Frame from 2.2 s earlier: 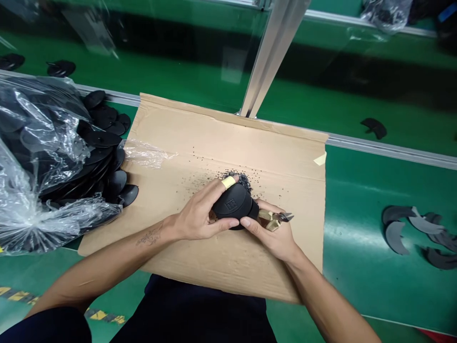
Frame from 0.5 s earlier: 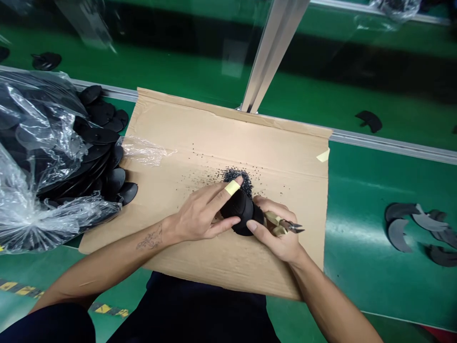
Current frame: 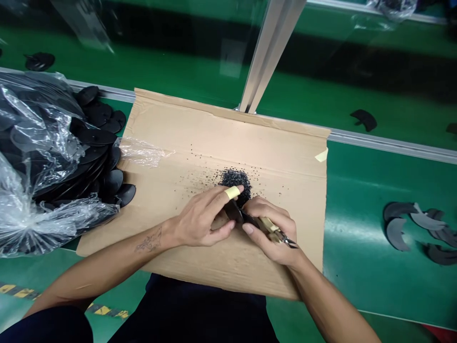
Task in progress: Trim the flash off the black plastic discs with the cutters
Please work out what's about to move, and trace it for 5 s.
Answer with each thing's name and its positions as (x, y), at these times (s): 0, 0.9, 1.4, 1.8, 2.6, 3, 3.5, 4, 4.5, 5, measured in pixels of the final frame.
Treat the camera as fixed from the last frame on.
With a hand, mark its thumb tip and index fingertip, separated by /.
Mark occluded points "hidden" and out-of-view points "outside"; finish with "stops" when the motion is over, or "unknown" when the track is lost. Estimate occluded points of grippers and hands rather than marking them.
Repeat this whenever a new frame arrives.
yellow-handled cutters: (273, 231) (286, 219) (273, 231) (259, 239) (273, 231) (273, 232) (274, 232) (271, 229) (273, 234) (262, 233)
stack of black plastic discs: (239, 213) (240, 211) (234, 219) (225, 221) (230, 216) (229, 216) (225, 217) stops
left hand: (234, 218)/(247, 187) (231, 211)/(239, 187) (233, 224)/(245, 197) (243, 253)/(248, 198) (232, 226)/(251, 194) (228, 225)/(248, 198) (232, 230)/(244, 205) (235, 232)/(242, 203) (234, 225)/(240, 199) (236, 228)/(243, 204)
right hand: (243, 221)/(247, 223) (254, 210)/(250, 211) (240, 224)/(243, 221) (228, 238)/(235, 231) (243, 220)/(245, 221) (243, 221)/(245, 221) (243, 219)/(245, 221) (243, 220)/(244, 221) (245, 233)/(240, 219) (236, 242)/(238, 221)

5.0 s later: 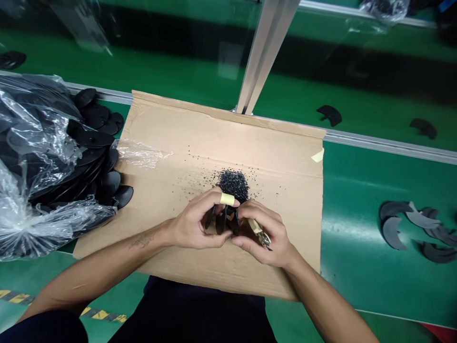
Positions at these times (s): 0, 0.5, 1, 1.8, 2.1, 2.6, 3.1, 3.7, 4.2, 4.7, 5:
yellow-handled cutters: (258, 232) (257, 231) (256, 237) (256, 238) (259, 236) (260, 237) (260, 237) (261, 238) (257, 244) stops
stack of black plastic discs: (224, 220) (223, 222) (226, 226) (227, 226) (232, 225) (233, 225) (231, 223) (230, 225) stops
left hand: (233, 228)/(239, 204) (235, 234)/(243, 206) (233, 236)/(245, 207) (234, 244)/(244, 208) (237, 246)/(245, 207) (235, 243)/(245, 206) (233, 241)/(244, 202) (234, 244)/(243, 202) (239, 244)/(238, 204) (239, 240)/(237, 212) (238, 240)/(237, 213)
right hand: (232, 242)/(234, 221) (231, 245)/(228, 208) (227, 244)/(230, 210) (228, 241)/(231, 210) (231, 240)/(235, 211) (232, 239)/(234, 210) (238, 233)/(235, 210) (237, 237)/(234, 212) (233, 242)/(228, 214) (235, 236)/(229, 216) (235, 235)/(227, 215)

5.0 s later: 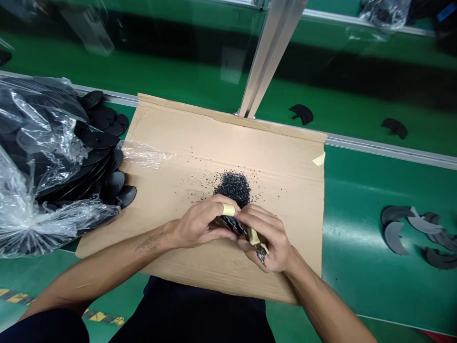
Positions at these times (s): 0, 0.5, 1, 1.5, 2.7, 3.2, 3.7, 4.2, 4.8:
left hand: (239, 241)/(239, 215) (238, 236)/(238, 211) (237, 227)/(231, 209) (237, 228)/(228, 212) (227, 219)/(231, 210) (232, 224)/(232, 209) (237, 227)/(233, 208) (236, 226)/(232, 209) (234, 223)/(232, 208)
right hand: (236, 236)/(229, 216) (234, 233)/(231, 212) (234, 228)/(235, 221) (235, 228)/(235, 223) (237, 226)/(236, 223) (238, 225)/(236, 223) (239, 225)/(237, 223) (238, 226)/(236, 223) (235, 227)/(236, 221)

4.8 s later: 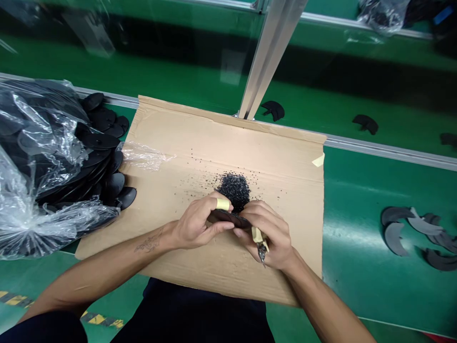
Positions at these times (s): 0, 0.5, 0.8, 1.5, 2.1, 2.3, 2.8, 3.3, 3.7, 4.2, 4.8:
yellow-handled cutters: (260, 243) (260, 241) (260, 239) (260, 241) (259, 248) (251, 254) (252, 259) (260, 225) (264, 214) (264, 212) (266, 205)
stack of black plastic discs: (229, 218) (230, 217) (229, 217) (229, 217) (225, 218) (228, 226) (228, 249) (195, 135) (174, 85) (155, 87) (132, 73)
stack of curved black plastic pieces: (273, 110) (273, 110) (273, 110) (273, 110) (273, 110) (273, 110) (273, 110) (273, 110) (273, 110) (273, 110) (323, 91)
left hand: (234, 225)/(232, 209) (230, 221)/(232, 213) (229, 219)/(233, 214) (229, 218)/(231, 211) (204, 225)/(235, 207) (222, 205)/(235, 208) (235, 225)/(239, 221) (194, 128)/(196, 131) (183, 81)/(179, 70) (160, 88)/(154, 80) (249, 98)/(243, 95)
right hand: (235, 228)/(236, 222) (237, 225)/(236, 221) (238, 225)/(236, 223) (238, 224)/(238, 223) (243, 223)/(238, 220) (245, 228)/(235, 223) (251, 229)/(238, 227) (266, 211)/(251, 202) (269, 204)/(261, 200) (268, 205)/(260, 198) (269, 200)/(264, 189)

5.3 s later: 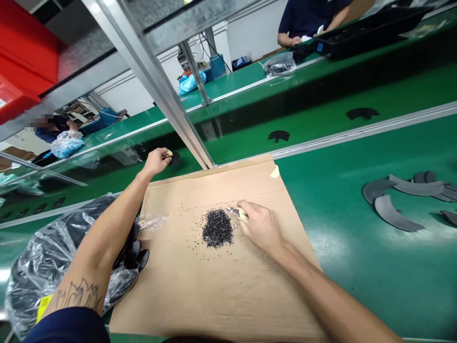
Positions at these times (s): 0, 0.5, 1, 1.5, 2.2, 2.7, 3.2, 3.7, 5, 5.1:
yellow-handled cutters: (240, 214) (258, 194) stops
stack of curved black plastic pieces: (174, 159) (196, 229) (226, 220) (221, 221) (217, 224) stops
loose heap of black plastic discs: (134, 253) (134, 253) (134, 253) (127, 242) (130, 235) (152, 223) (142, 225) (142, 225) (149, 228) (150, 228)
left hand: (173, 157)/(173, 156) (201, 219)/(207, 219) (149, 228)/(150, 220) (119, 255)/(122, 229) (124, 232)/(130, 229) (147, 223)/(143, 212) (99, 227)/(82, 218) (104, 209)/(82, 205) (141, 215)/(134, 212) (150, 213)/(144, 209)
right hand: (242, 214)/(237, 210) (228, 202)/(231, 193) (223, 201)/(226, 197) (220, 208)/(221, 204) (217, 213)/(216, 210) stops

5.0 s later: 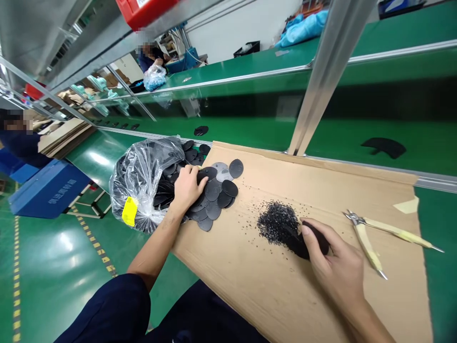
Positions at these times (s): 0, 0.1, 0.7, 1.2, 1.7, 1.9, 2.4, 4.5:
stack of curved black plastic pieces: (308, 240) (306, 240) (309, 241) (306, 236) (305, 232) (302, 219) (297, 220) (295, 233)
black oval plastic disc: (204, 150) (204, 150) (209, 147) (213, 138) (277, 221) (272, 222) (273, 227) (267, 224)
left hand: (205, 176)/(200, 169) (213, 177)/(209, 171) (216, 144)/(216, 146) (216, 139)/(213, 135) (283, 217)/(280, 215) (278, 219)/(278, 219) (279, 224)/(283, 220) (287, 235)/(285, 216)
right hand: (302, 227)/(297, 218) (302, 227)/(297, 218) (307, 227)/(301, 218) (310, 225)/(308, 208) (297, 225)/(295, 220) (308, 230)/(287, 225) (302, 238)/(280, 227) (282, 236)/(286, 228)

